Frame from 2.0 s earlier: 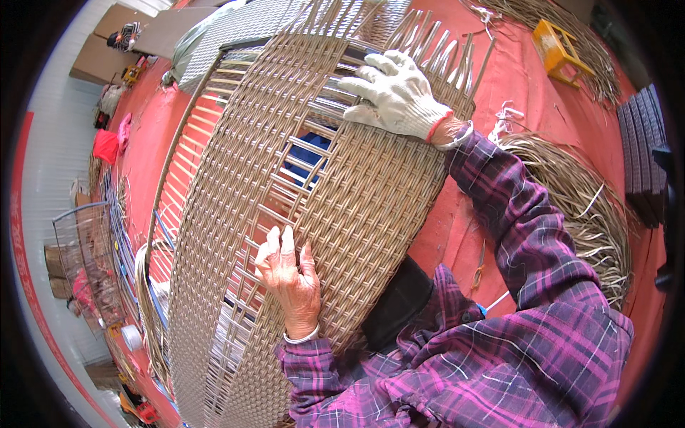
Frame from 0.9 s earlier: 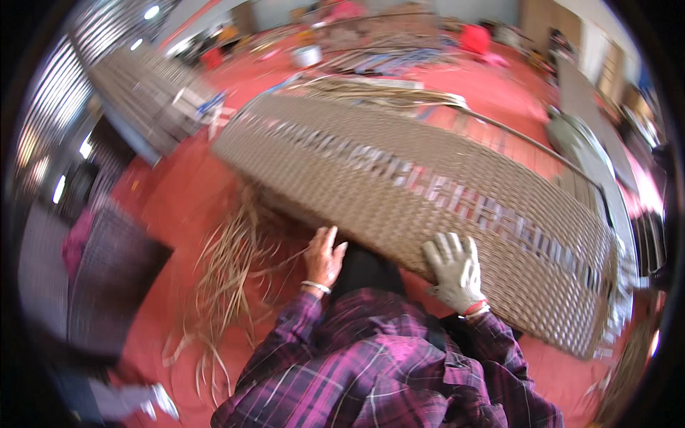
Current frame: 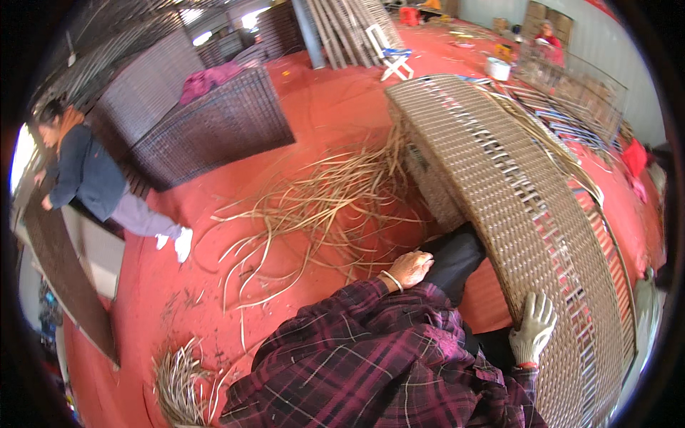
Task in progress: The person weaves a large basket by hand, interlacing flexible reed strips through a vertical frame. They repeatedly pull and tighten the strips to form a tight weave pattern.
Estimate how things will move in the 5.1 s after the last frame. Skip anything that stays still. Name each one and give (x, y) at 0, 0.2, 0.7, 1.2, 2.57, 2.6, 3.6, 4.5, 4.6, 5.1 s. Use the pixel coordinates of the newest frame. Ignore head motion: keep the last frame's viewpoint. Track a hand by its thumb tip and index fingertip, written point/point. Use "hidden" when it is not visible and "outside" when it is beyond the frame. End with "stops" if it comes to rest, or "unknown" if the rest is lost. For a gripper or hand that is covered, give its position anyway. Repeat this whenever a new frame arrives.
left hand: (433, 263)/(432, 257) (431, 268)/(429, 261) (435, 264)/(430, 261) (452, 274)/(444, 253) (455, 296)/(457, 251) (453, 296)/(456, 251) (448, 291)/(453, 246) (447, 288)/(452, 243) (446, 287)/(453, 243) (442, 282)/(442, 236)
right hand: (517, 328)/(537, 294) (521, 329)/(541, 292) (520, 329)/(542, 290) (523, 325)/(543, 291) (554, 253)/(566, 238) (554, 253)/(565, 238) (550, 250)/(560, 236) (549, 253)/(559, 240) stops

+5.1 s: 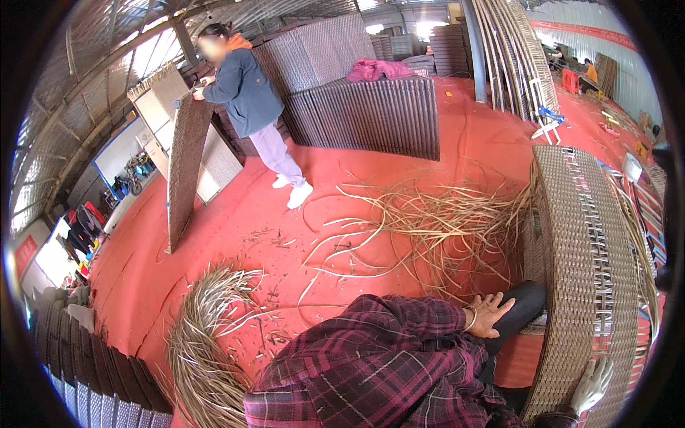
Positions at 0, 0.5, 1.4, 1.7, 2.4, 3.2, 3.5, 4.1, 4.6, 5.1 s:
right hand: (589, 364)/(603, 356) (589, 365)/(604, 356) (584, 361)/(600, 352) (583, 362)/(598, 353) (582, 365)/(598, 357) (580, 361)/(595, 354) (579, 358)/(594, 351) stops

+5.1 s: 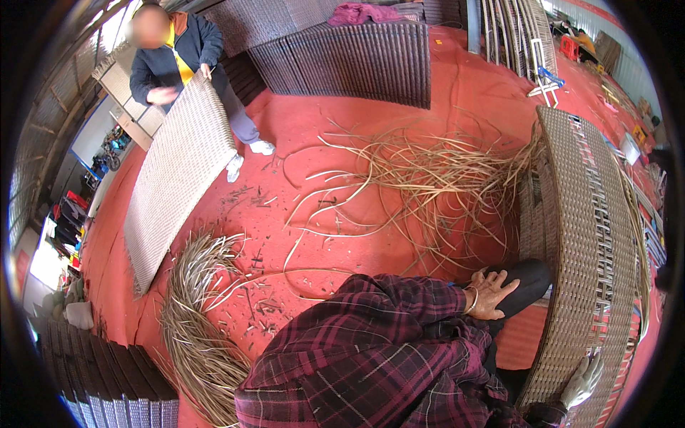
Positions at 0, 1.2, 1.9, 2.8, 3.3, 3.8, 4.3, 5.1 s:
curved tan woven wicker panel: (592, 244) (592, 244) (592, 244) (592, 244) (592, 244) (592, 244) (592, 244) (538, 335)
left hand: (493, 319)/(515, 280) (494, 318)/(511, 277) (494, 318)/(511, 277) (496, 320)/(513, 280) (497, 320)/(514, 282) (495, 305)/(514, 276) (545, 310)/(553, 307) (576, 343)/(585, 342)
right hand: (571, 349)/(585, 346) (566, 346)/(580, 342) (567, 348)/(580, 347) (569, 348)/(582, 345) (575, 348)/(587, 342) (580, 364)/(593, 360) (578, 368)/(590, 363) (568, 366)/(580, 372)

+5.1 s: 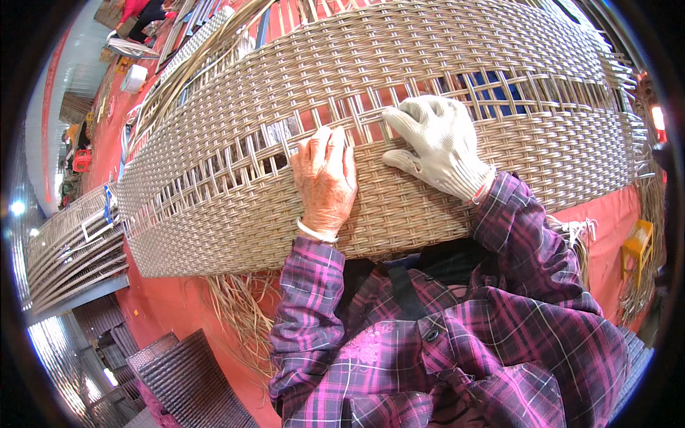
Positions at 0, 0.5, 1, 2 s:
curved tan woven wicker panel: (348, 134) (346, 132) (377, 127) (418, 113)
left hand: (349, 148)/(342, 130) (344, 154)/(342, 142) (332, 135)/(321, 115) (324, 144)/(322, 140)
right hand: (390, 155)/(394, 119) (385, 148)/(392, 121) (396, 147)/(396, 101) (509, 103)/(523, 76)

